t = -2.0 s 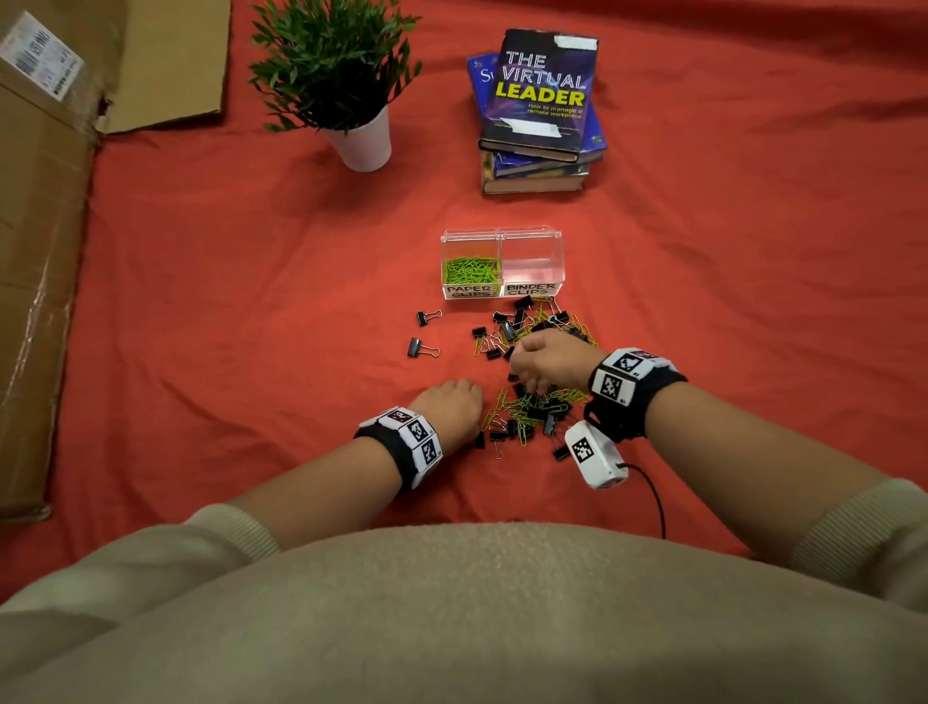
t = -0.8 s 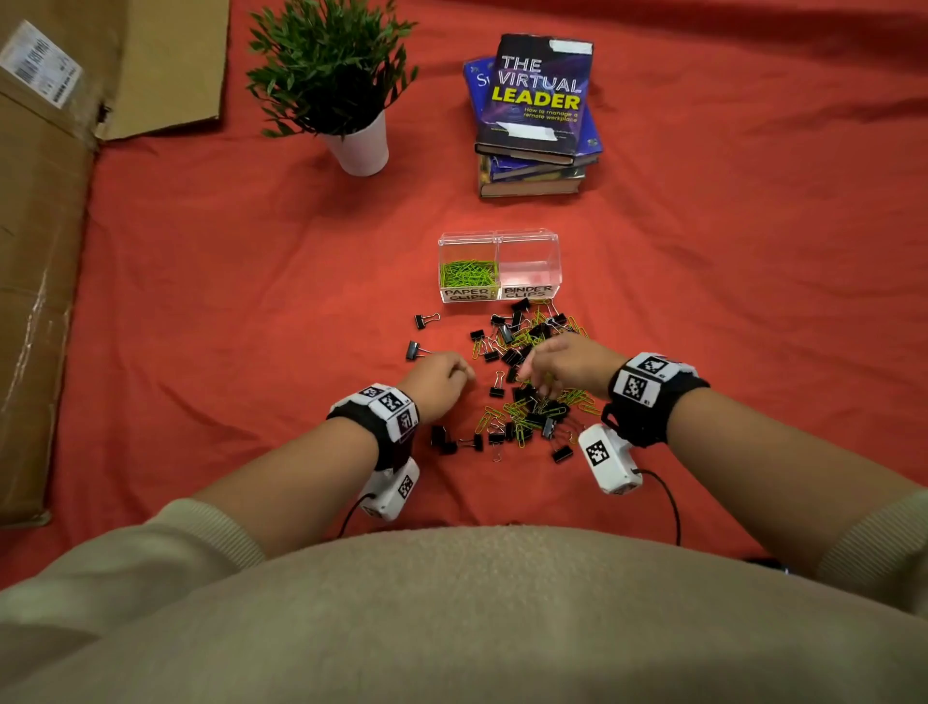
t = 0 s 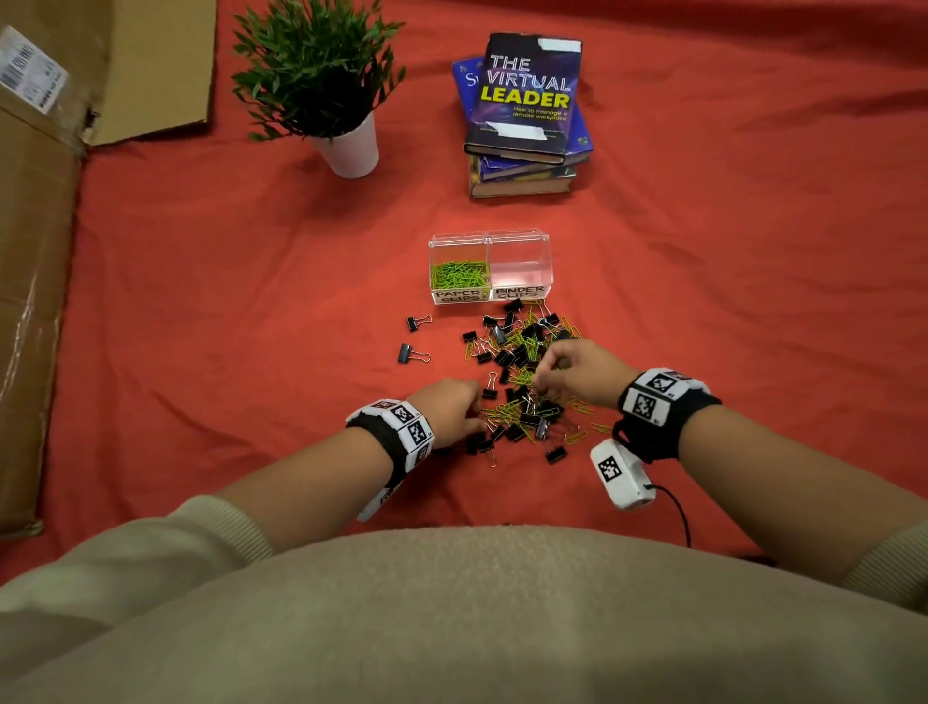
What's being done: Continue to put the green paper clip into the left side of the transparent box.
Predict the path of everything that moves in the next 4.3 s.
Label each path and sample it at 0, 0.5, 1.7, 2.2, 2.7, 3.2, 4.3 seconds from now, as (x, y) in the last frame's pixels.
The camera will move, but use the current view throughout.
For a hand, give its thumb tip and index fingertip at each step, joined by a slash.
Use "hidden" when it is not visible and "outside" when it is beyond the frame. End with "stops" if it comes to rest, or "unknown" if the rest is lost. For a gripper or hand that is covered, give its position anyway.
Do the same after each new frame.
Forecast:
bunch of green paper clips: (534, 383) hidden hidden (556, 332) (450, 264) hidden hidden
left hand: (486, 423)/(474, 408) (465, 424)/(476, 418) (489, 398)/(486, 403) (482, 403)/(478, 402) (432, 324)/(436, 324) (464, 259)/(471, 257) (494, 368)/(495, 369)
right hand: (534, 381)/(539, 379) (588, 425)/(586, 408) (583, 419)/(589, 424) (535, 318)/(527, 325) (474, 265)/(446, 262) (585, 369)/(570, 370) (561, 395)/(565, 393)

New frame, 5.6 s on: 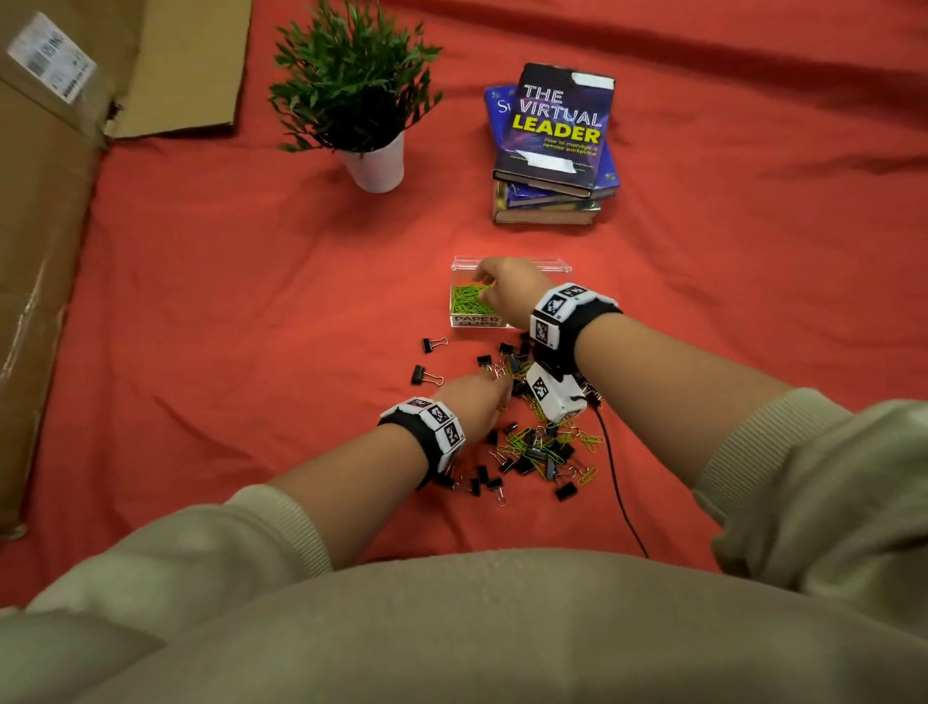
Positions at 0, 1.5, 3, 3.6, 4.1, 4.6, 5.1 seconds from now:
left hand: (492, 407)/(502, 395) (528, 375)/(511, 379) (469, 379)/(471, 370) (482, 356)/(477, 352) (455, 359)/(455, 357) (473, 371)/(470, 379) (490, 364)/(494, 369)
right hand: (484, 292)/(478, 281) (570, 368)/(559, 358) (531, 369)/(530, 360) (566, 364)/(565, 358) (520, 382)/(518, 375) (529, 384)/(516, 371) (548, 352)/(536, 363)

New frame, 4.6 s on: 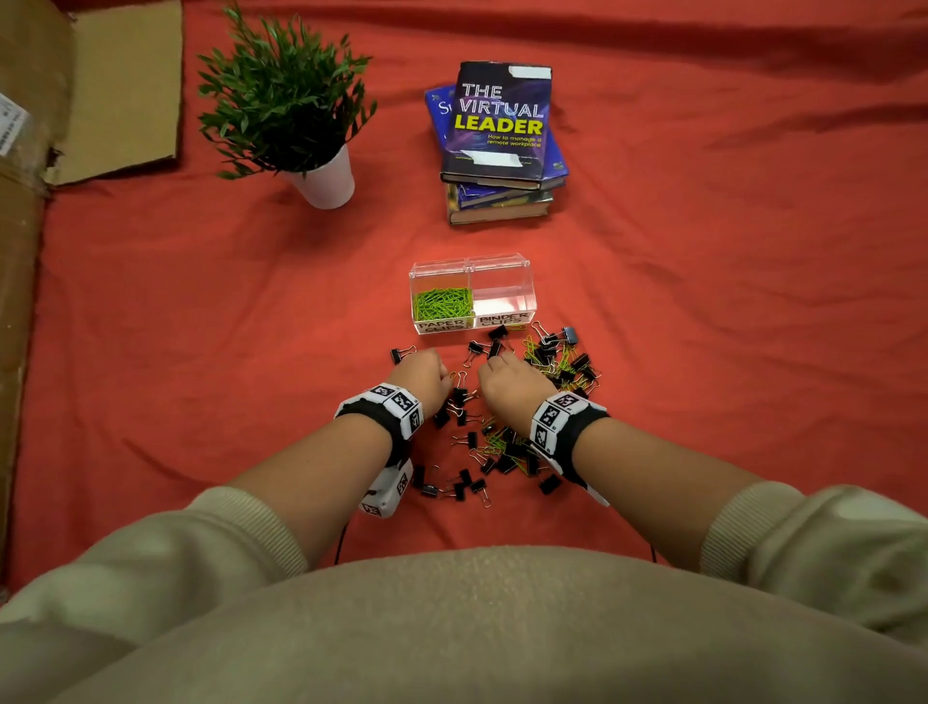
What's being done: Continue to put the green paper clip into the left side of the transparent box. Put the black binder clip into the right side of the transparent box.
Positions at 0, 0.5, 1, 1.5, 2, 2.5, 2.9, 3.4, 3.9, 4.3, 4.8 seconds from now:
bunch of green paper clips: hidden (447, 359) hidden hidden hidden (471, 392) (480, 408) (492, 427) (503, 445) (481, 390) (458, 297)
bunch of green paper clips: hidden hidden hidden hidden hidden (517, 371) (539, 386) (568, 405) (561, 408) (556, 411) (493, 354)
left hand: (444, 376)/(442, 385) (459, 368)/(462, 372) (497, 404)/(485, 408) (482, 393)/(470, 391) (482, 409)/(478, 413) (469, 403)/(486, 401) (495, 427)/(488, 426) (496, 439)/(489, 425) (499, 444)/(490, 430) (481, 396)/(474, 397) (450, 300)/(447, 291)
right hand: (500, 383)/(487, 371) (514, 349)/(504, 361) (507, 414)/(504, 394) (511, 413)/(513, 399) (519, 412)/(522, 412) (514, 388)/(514, 396) (515, 418)/(515, 422) (551, 398)/(545, 402) (554, 441)/(547, 434) (540, 428)/(545, 429) (509, 333)/(507, 336)

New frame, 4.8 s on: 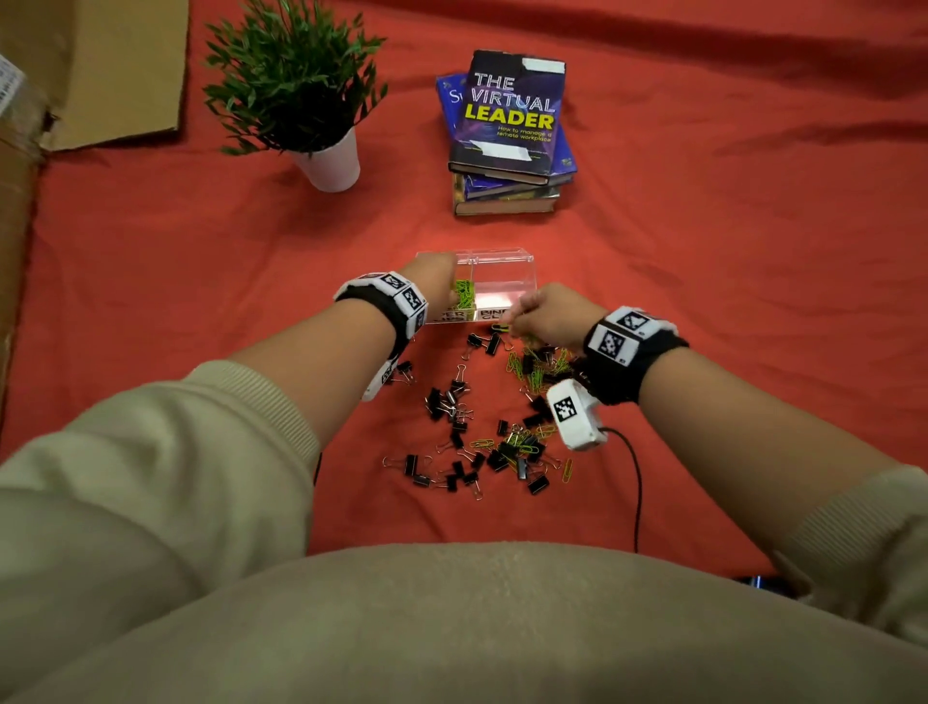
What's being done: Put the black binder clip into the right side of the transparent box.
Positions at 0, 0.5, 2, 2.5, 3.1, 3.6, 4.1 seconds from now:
bunch of green paper clips: (493, 348) (434, 287) hidden hidden hidden hidden hidden
left hand: (452, 291)/(449, 282) (445, 390)/(455, 371) (517, 361)/(508, 341) (497, 348)/(501, 344) (470, 392)/(467, 384) (538, 373)/(540, 356) (500, 369)/(493, 361)
right hand: (510, 327)/(507, 330) (452, 288)/(431, 288) (547, 340)/(546, 340) (535, 332)/(521, 326) (513, 356)/(517, 353) (594, 317)/(600, 338) (532, 360)/(553, 361)

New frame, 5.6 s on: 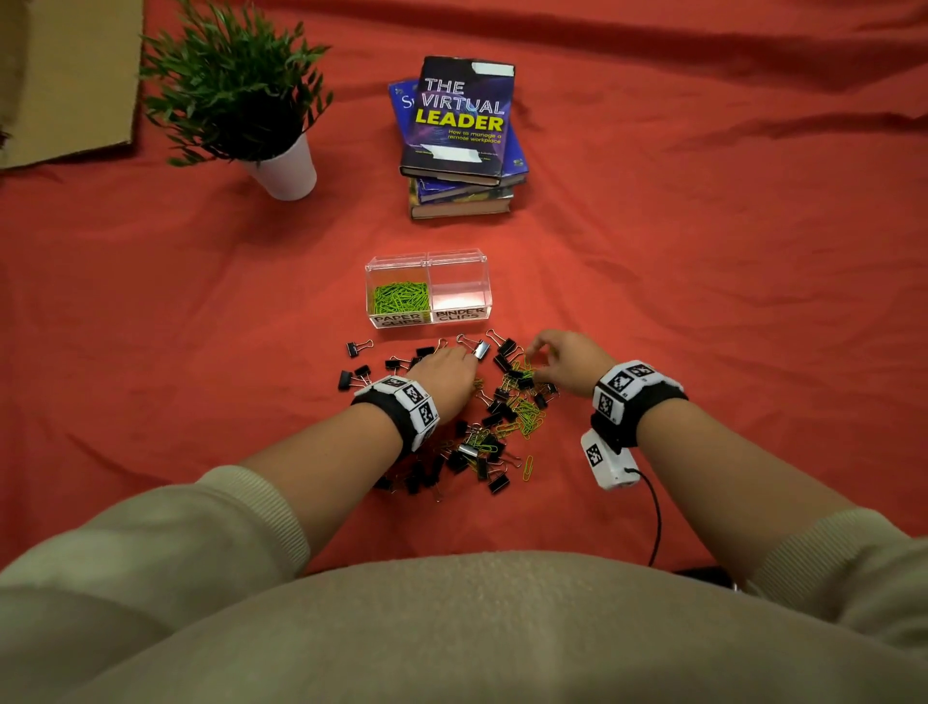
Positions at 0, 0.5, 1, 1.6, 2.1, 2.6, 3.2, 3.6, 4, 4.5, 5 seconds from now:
bunch of green paper clips: (523, 370) (524, 361) (532, 358) hidden hidden (481, 333) (378, 289) hidden hidden hidden hidden
bunch of green paper clips: hidden (448, 359) hidden hidden hidden (447, 381) (421, 326) (403, 289) hidden hidden hidden
left hand: (467, 381)/(467, 366) (451, 363)/(450, 358) (438, 366)/(455, 375) (453, 350)/(460, 371) (461, 387)/(459, 376) (447, 381)/(438, 380) (380, 354)/(371, 358) (396, 287)/(395, 284) (462, 353)/(467, 347) (441, 367)/(440, 357) (464, 366)/(467, 355)
right hand: (535, 373)/(532, 361) (506, 374)/(512, 375) (531, 356)/(517, 355) (534, 354)/(546, 369) (499, 390)/(511, 389) (480, 339)/(484, 353) (390, 291)/(381, 291) (497, 296)/(479, 301) (513, 370)/(498, 370) (510, 378)/(508, 372) (537, 348)/(522, 341)

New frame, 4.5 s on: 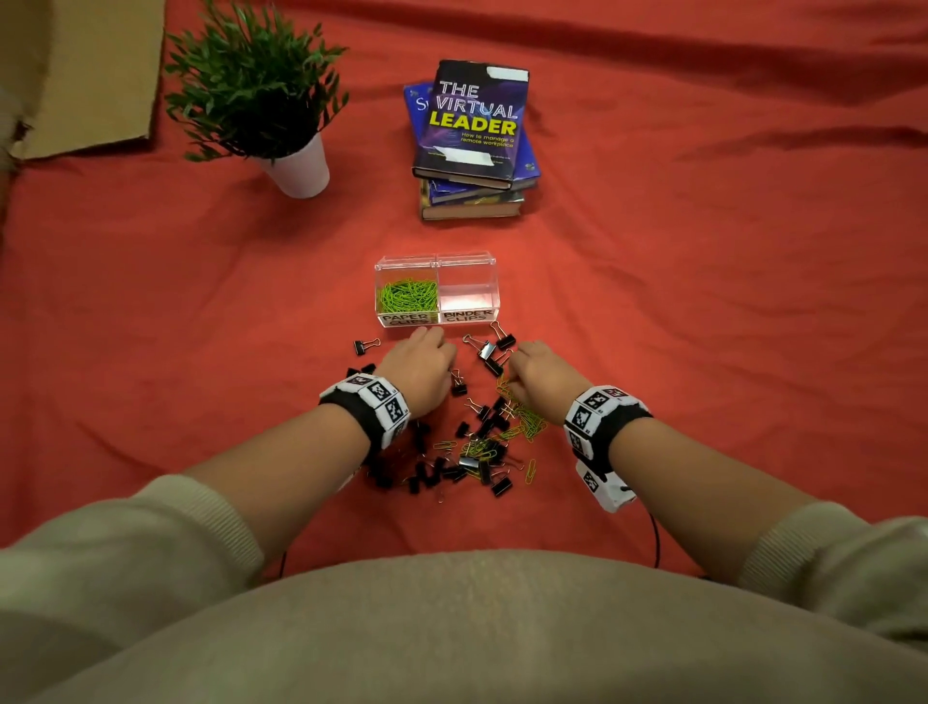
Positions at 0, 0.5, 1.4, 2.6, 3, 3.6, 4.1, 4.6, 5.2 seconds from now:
bunch of green paper clips: hidden hidden hidden (513, 394) (512, 393) (543, 351) (586, 384) hidden hidden
black binder clip: hidden hidden (524, 376) (524, 376) (524, 376) (524, 376) (525, 368) (504, 346) hidden
left hand: (447, 367)/(446, 358) (470, 367)/(473, 356) (501, 394)/(499, 387) (485, 372)/(481, 380) (482, 389)/(481, 380) (483, 353)/(495, 359) (519, 366)/(530, 356) (494, 345)/(499, 332) (509, 366)/(514, 354)
right hand: (516, 381)/(513, 374) (544, 351)/(529, 344) (558, 380)/(546, 369) (543, 363)/(555, 354) (520, 391)/(516, 382) (541, 365)/(552, 360) (564, 361)/(571, 375) (558, 396)/(554, 396) (572, 380)/(562, 374)

